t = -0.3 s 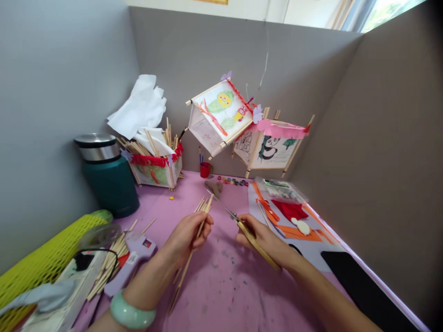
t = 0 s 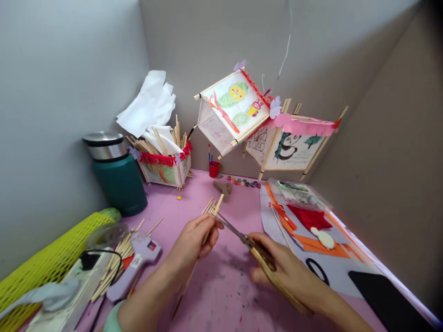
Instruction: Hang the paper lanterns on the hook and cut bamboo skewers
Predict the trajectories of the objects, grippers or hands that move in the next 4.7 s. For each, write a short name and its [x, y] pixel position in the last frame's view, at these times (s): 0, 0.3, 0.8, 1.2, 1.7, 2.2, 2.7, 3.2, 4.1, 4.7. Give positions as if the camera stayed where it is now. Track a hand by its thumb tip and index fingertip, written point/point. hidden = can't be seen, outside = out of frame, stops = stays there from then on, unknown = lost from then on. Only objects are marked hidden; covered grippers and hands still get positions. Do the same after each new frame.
long bamboo skewer: [198, 256] [201, 256] [205, 249] [210, 243] [211, 242] [215, 234] [207, 244] [207, 248] [204, 251] [204, 255]
shorter bamboo skewer: [194, 268] hidden hidden hidden hidden [134, 270] stops
left hand: [217, 217]/[223, 229] [220, 224]/[219, 240] [223, 233]/[223, 253] [224, 233]/[229, 249] [143, 268]/[142, 266] [208, 239]/[208, 232] [227, 235]/[227, 232] [227, 235]/[229, 242] [228, 234]/[226, 245] [227, 235]/[230, 245]
right hand: [251, 273]/[248, 247] [250, 279]/[247, 249] [245, 285]/[246, 256] [244, 268]/[244, 260] [246, 266]/[246, 252] [251, 261]/[250, 250] [249, 265]/[249, 257] [249, 269]/[251, 263] [249, 266]/[248, 262] [251, 273]/[249, 264]

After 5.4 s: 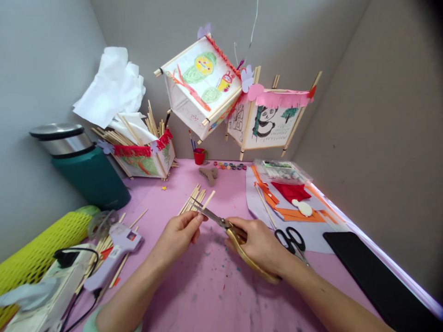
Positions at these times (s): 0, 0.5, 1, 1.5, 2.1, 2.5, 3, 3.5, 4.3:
long bamboo skewer: [184, 240] [183, 242] [182, 253] [183, 250] [182, 253] stops
right hand: [231, 239]/[228, 239] [232, 244]/[228, 240] [233, 248]/[229, 242] [233, 241]/[231, 242] [233, 248]/[231, 244] [233, 248]/[235, 245] [235, 244]/[234, 244] [234, 251]/[238, 247] [234, 250]/[237, 247]

